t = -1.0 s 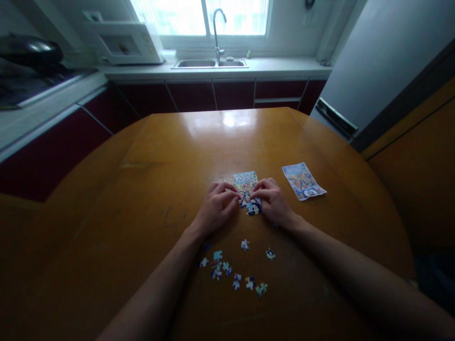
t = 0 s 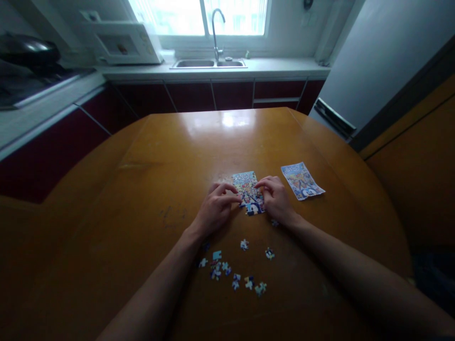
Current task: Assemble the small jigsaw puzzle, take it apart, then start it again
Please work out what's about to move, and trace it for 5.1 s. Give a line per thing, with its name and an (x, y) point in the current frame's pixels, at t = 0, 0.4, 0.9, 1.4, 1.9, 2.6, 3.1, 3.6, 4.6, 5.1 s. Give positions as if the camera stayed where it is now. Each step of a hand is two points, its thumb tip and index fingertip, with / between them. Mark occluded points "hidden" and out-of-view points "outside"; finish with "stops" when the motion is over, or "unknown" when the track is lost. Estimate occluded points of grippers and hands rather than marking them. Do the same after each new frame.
dark blue and white jigsaw piece: (203, 262) (203, 262) (203, 262) (203, 262) (203, 262) (201, 266) (209, 248) (216, 231) (245, 209) (244, 209)
left hand: (232, 200)/(244, 203) (233, 202)/(245, 206) (225, 194)/(237, 194) (215, 190)/(222, 190) (213, 190)/(219, 188) (211, 190)/(218, 187) (212, 190)/(217, 186) (214, 190)/(222, 189) (241, 208)/(242, 209) (240, 207)/(241, 208)
right hand: (265, 189)/(254, 190) (267, 189)/(256, 190) (268, 187)/(258, 191) (267, 187)/(259, 190) (266, 187)/(259, 189) (205, 263)/(206, 262) (206, 266)/(203, 262) (225, 228)/(220, 234) (254, 204)/(245, 207) (255, 204)/(245, 210)

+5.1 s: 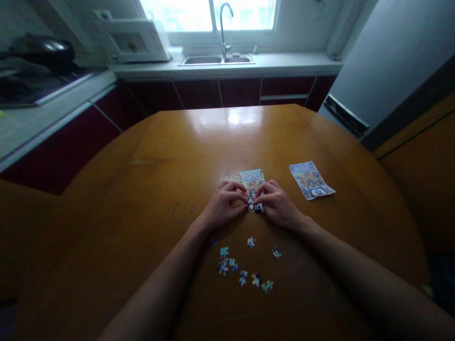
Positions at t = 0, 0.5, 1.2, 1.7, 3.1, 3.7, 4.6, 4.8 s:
black, white and yellow jigsaw piece: (256, 279) (256, 279) (256, 279) (256, 279) (255, 209) stops
left hand: (248, 204)/(249, 206) (248, 202)/(248, 210) (247, 201)/(247, 209) (242, 193)/(244, 203) (238, 187)/(242, 193) stops
right hand: (262, 202)/(252, 208) (260, 204)/(251, 211) (258, 203)/(250, 210) (254, 282)/(257, 278) (256, 207)/(253, 208) (252, 209)/(252, 213) (260, 206)/(252, 210) (287, 184)/(277, 183)

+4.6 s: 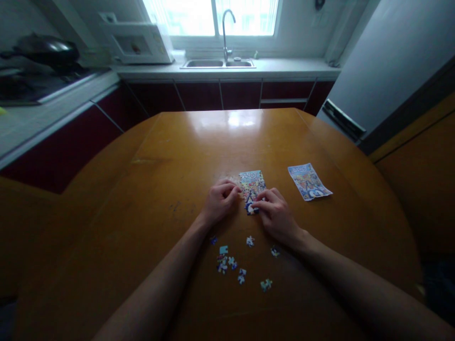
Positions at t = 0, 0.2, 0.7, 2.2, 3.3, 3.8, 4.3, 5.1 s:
light blue corner jigsaw piece: (223, 250) (223, 250) (223, 250) (223, 250) (225, 250) (227, 231) (241, 191) (237, 176)
left hand: (239, 187)/(241, 193) (238, 187)/(241, 193) (236, 186)/(239, 192) (223, 178)/(228, 183) (224, 177)/(229, 183) (225, 178)/(230, 184) (242, 192)/(243, 187) (236, 173)/(236, 174)
right hand: (260, 206)/(252, 209) (286, 185)/(276, 184) (281, 188)/(273, 188) (252, 209)/(248, 210) (232, 244)/(230, 246) (234, 230)/(230, 235) (243, 190)/(244, 189) (261, 177)/(255, 177)

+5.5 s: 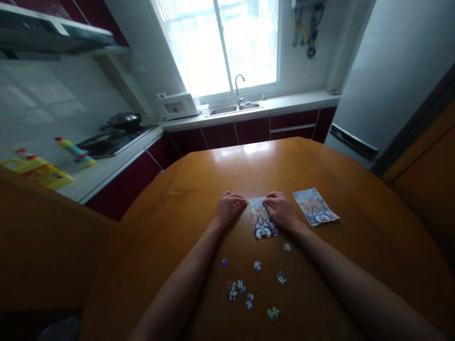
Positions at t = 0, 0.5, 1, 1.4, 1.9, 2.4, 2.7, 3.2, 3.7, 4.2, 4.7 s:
pale blue patterned jigsaw piece: (241, 286) (241, 286) (241, 286) (241, 286) (241, 286) (241, 286) (241, 286) (245, 254) (249, 227) (252, 205) (250, 203)
right hand: (266, 203)/(262, 204) (266, 204)/(261, 205) (265, 204)/(260, 205) (266, 205)/(261, 205) (265, 205)/(261, 205) (266, 205)/(261, 205) (247, 237)/(240, 241) (239, 285)/(239, 281) (240, 289)/(238, 286) (255, 204)/(252, 205) (251, 199)/(251, 199)

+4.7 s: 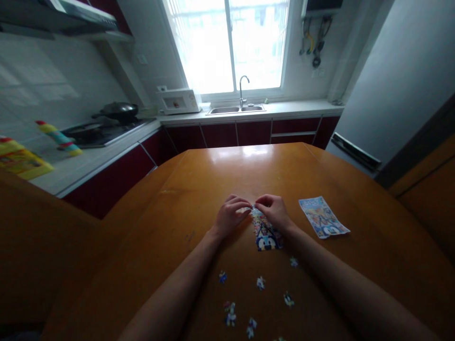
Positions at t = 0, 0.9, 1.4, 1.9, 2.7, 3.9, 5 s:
left hand: (252, 210)/(252, 209) (250, 211)/(251, 213) (249, 212)/(252, 214) (242, 206)/(248, 209) (245, 207)/(251, 209) stops
right hand: (255, 204)/(255, 205) (265, 202)/(261, 202) (265, 204)/(259, 203) (261, 209)/(251, 209) (259, 211)/(250, 211) (267, 202)/(259, 205) (268, 201)/(260, 201)

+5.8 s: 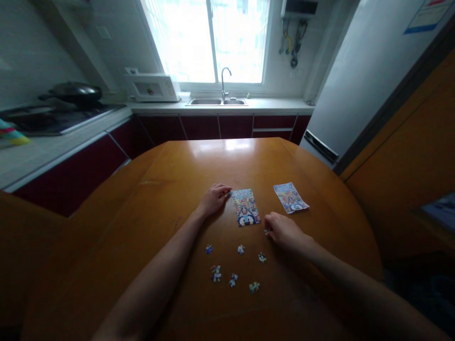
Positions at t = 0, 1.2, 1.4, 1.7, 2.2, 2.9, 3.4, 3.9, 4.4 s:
pastel multicolored jigsaw piece: (267, 232) (236, 192) (236, 194) (231, 197) (233, 199) stops
left hand: (227, 193)/(232, 190) (237, 195)/(236, 192) (236, 195)/(236, 193) (231, 197)/(231, 197) (233, 199)/(233, 200) (233, 201)/(234, 200) (232, 198)/(235, 198) (224, 197)/(234, 200) (224, 196)/(232, 199)
right hand: (270, 234)/(268, 231) (237, 190)/(238, 192) (237, 190)/(237, 192) (254, 179)/(252, 184) (250, 182)/(249, 187) (249, 183)/(247, 188) (249, 184)/(246, 186) (243, 197)/(237, 200) (246, 193)/(238, 195)

